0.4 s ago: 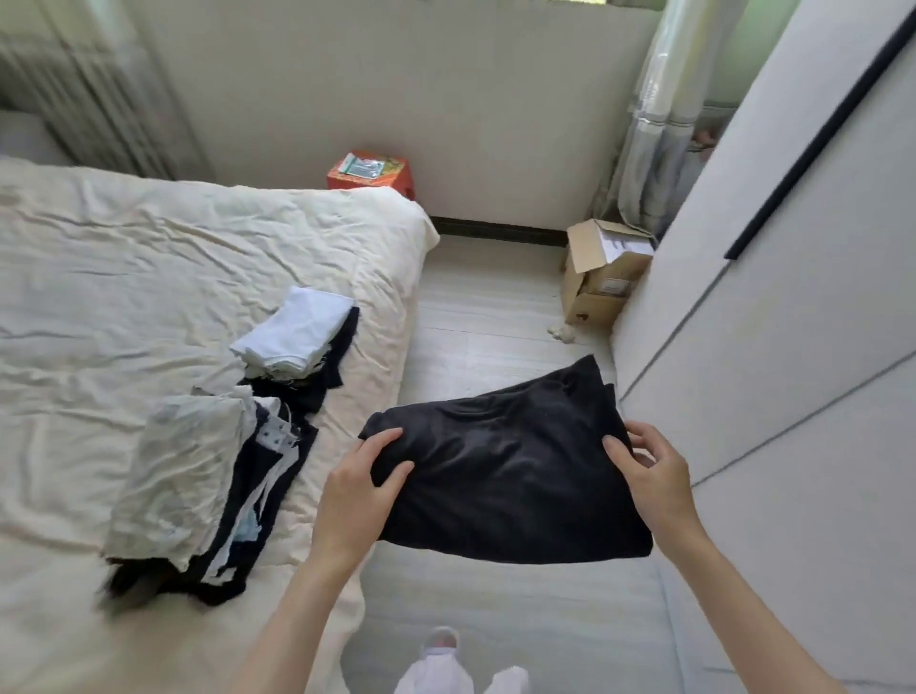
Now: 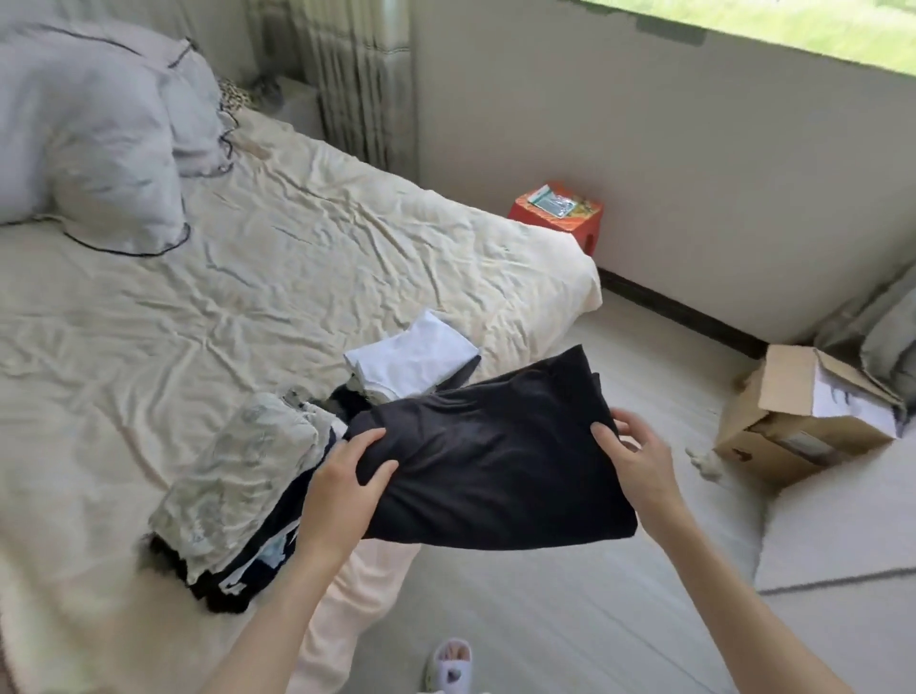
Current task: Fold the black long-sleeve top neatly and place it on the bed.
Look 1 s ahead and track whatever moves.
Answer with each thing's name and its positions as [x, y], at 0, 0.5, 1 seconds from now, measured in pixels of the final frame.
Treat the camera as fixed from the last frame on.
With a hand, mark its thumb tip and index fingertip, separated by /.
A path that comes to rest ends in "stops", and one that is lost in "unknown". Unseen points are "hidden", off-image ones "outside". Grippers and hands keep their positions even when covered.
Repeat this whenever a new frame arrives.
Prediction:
folded black long-sleeve top: [491, 461] [473, 358] [423, 311]
left hand: [394, 463]/[385, 430] [409, 395]/[390, 380] [375, 343]/[356, 329]
right hand: [595, 423]/[591, 413] [515, 305]/[508, 300] [462, 270]/[453, 266]

